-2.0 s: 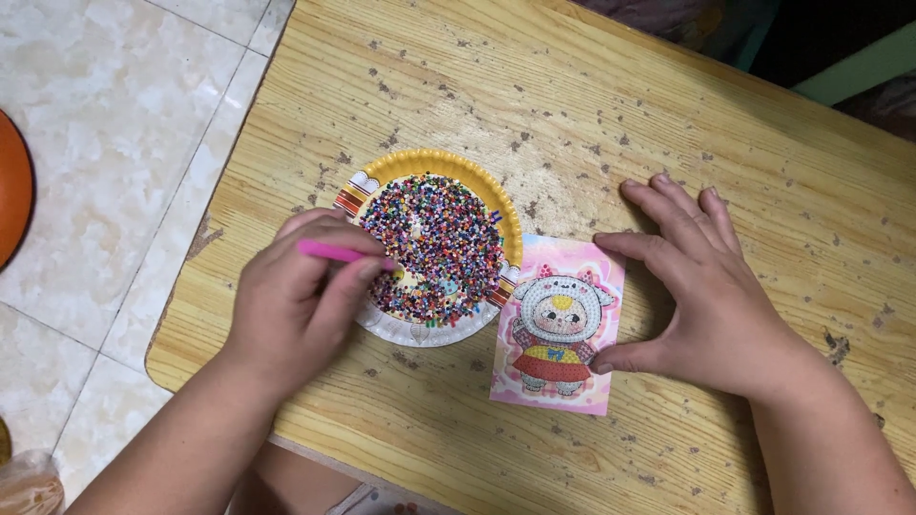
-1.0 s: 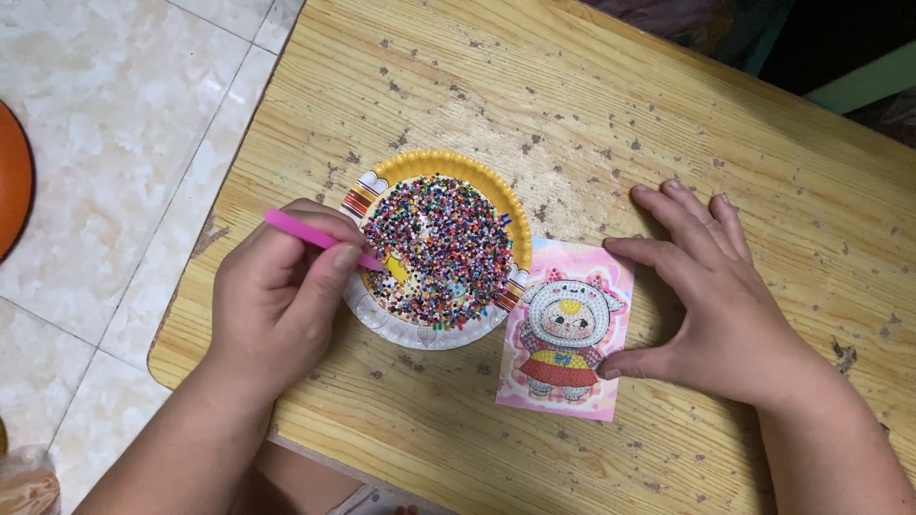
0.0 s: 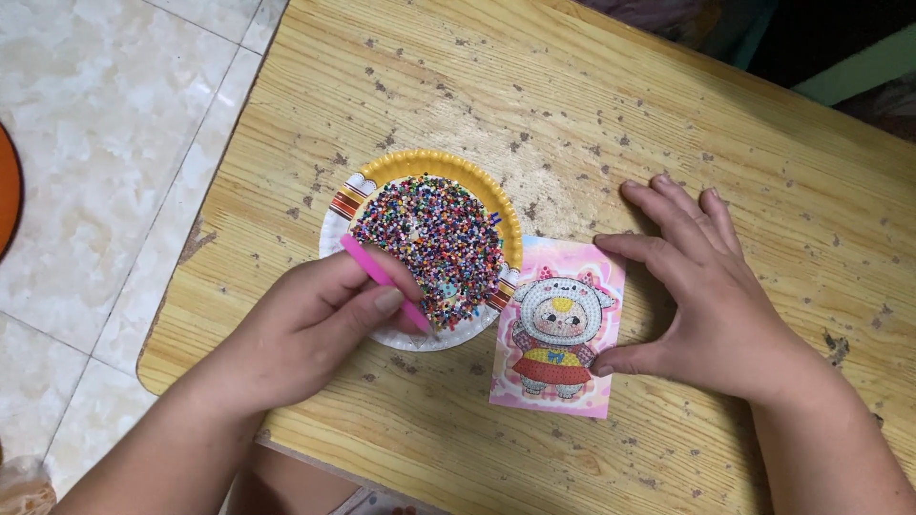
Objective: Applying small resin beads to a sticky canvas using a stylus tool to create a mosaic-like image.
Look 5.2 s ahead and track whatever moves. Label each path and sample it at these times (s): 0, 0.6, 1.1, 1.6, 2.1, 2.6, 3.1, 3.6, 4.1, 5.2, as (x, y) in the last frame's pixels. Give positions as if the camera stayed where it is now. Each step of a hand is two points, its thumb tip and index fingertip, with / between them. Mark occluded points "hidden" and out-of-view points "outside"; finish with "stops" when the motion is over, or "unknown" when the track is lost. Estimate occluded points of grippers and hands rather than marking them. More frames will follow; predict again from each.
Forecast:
pink stylus pen: (386, 283) (344, 250) (387, 289) (362, 276) (310, 243) (427, 274) (333, 186) (379, 214) (379, 212) (329, 189)
left hand: (397, 296)/(417, 302) (372, 263)/(381, 256) (407, 298)/(410, 294) (392, 287)/(401, 282) (334, 254)/(347, 247) (431, 294)/(439, 254) (365, 195)/(381, 204) (404, 223)/(410, 227) (402, 223)/(404, 227) (353, 196)/(375, 213)

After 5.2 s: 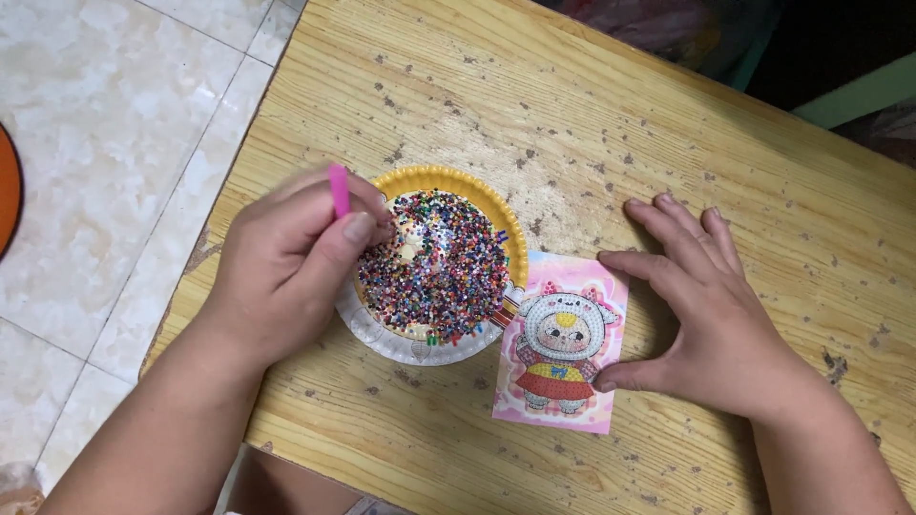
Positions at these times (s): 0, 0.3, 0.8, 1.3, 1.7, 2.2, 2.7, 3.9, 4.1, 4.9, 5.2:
pink stylus pen: (342, 205) (363, 218) (381, 227) (357, 208) (350, 220) (302, 175) (396, 234) (376, 212) (381, 215) (385, 218) (390, 221)
left hand: (366, 213)/(386, 228) (390, 226)/(398, 230) (404, 237)/(411, 241) (380, 210)/(395, 222) (383, 218)/(387, 208) (314, 159)/(355, 178) (410, 245)/(434, 244) (396, 216)/(393, 225) (405, 220)/(397, 227) (408, 224)/(404, 229) (415, 227)/(411, 229)

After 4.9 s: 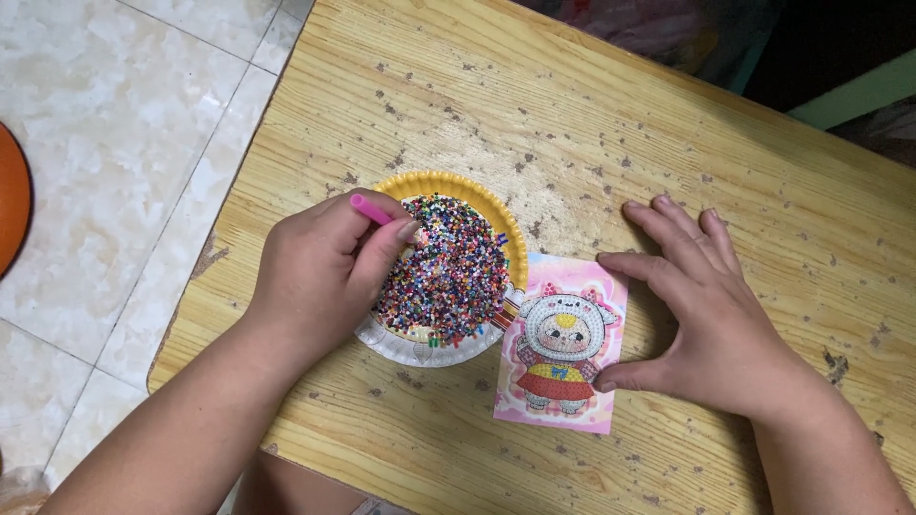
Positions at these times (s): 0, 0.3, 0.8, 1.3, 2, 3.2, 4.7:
pink stylus pen: (385, 219) (390, 222) (389, 220) (429, 257) (592, 282) (461, 175) (428, 209)
left hand: (407, 224)/(403, 229) (414, 228)/(411, 230) (414, 230)/(410, 228) (459, 271)/(475, 261) (601, 295)/(602, 286) (491, 193)/(493, 216) (450, 222)/(452, 238)

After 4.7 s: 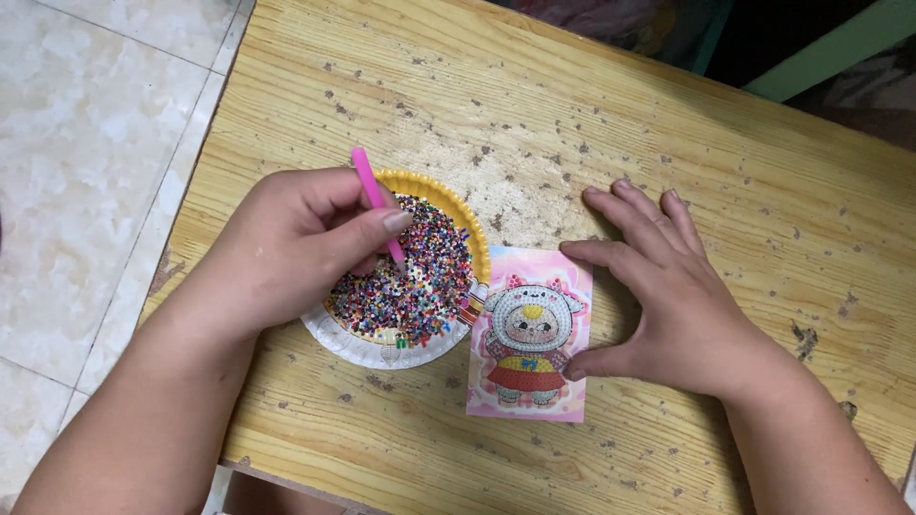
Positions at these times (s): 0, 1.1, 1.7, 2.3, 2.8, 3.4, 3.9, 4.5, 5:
pink stylus pen: (379, 207) (375, 200) (378, 200) (380, 203) (461, 237) (558, 253) (560, 258) (563, 264) (481, 175)
left hand: (403, 219)/(407, 235) (395, 211)/(393, 230) (398, 212)/(400, 227) (402, 215)/(403, 226) (486, 267)/(490, 255) (565, 279)/(563, 272) (565, 282)/(560, 273) (568, 283)/(557, 276) (515, 213)/(523, 220)

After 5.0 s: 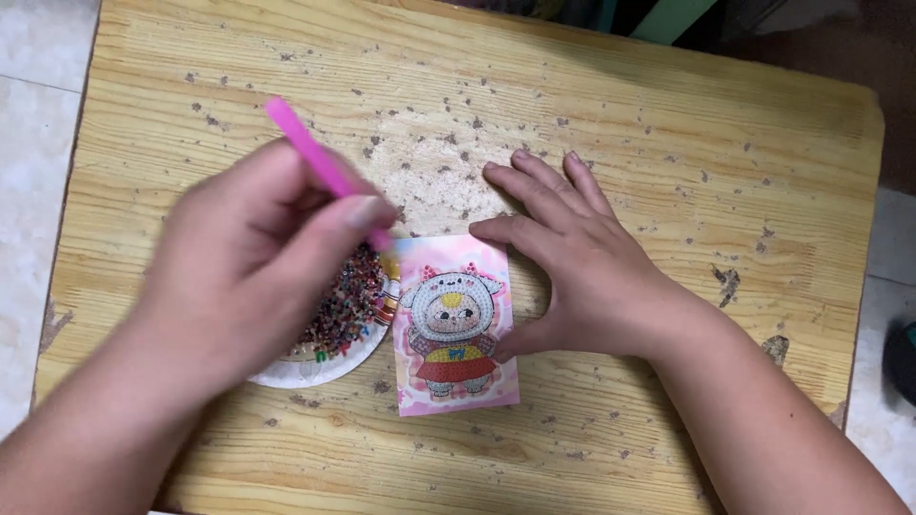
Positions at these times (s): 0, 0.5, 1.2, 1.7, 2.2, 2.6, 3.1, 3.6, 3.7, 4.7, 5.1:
pink stylus pen: (328, 172) (298, 272) (277, 206) (276, 212) (289, 223) (287, 224) (358, 238) (430, 262) (430, 262) (262, 179) (314, 260)
left hand: (375, 206)/(389, 211) (319, 274)/(293, 312) (307, 225)/(310, 238) (303, 229)/(307, 242) (313, 246)/(314, 258) (313, 244)/(316, 257) (395, 263)/(402, 254) (448, 281)/(448, 264) (448, 279)/(450, 265) (296, 193)/(319, 218) (336, 264)/(315, 303)

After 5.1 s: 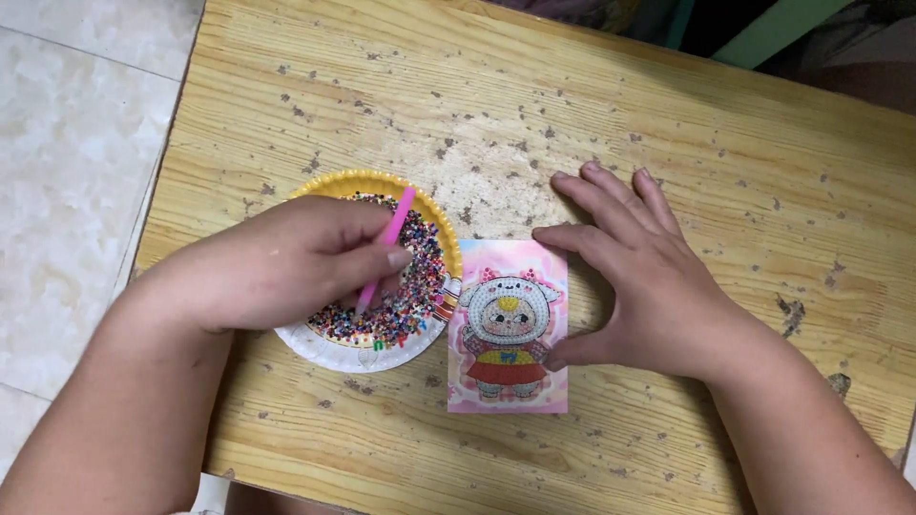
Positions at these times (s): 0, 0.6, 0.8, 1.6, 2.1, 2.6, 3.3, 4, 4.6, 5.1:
pink stylus pen: (385, 250) (373, 189) (376, 188) (386, 192) (387, 193) (383, 192) (383, 192) (361, 171) (366, 196) (342, 156)
left hand: (405, 256)/(382, 292) (397, 208)/(400, 223) (400, 208)/(400, 221) (406, 211)/(409, 219) (408, 213)/(412, 225) (406, 213)/(408, 220) (404, 212)/(407, 217) (388, 187)/(389, 199) (389, 205)/(374, 245) (366, 168)/(373, 196)

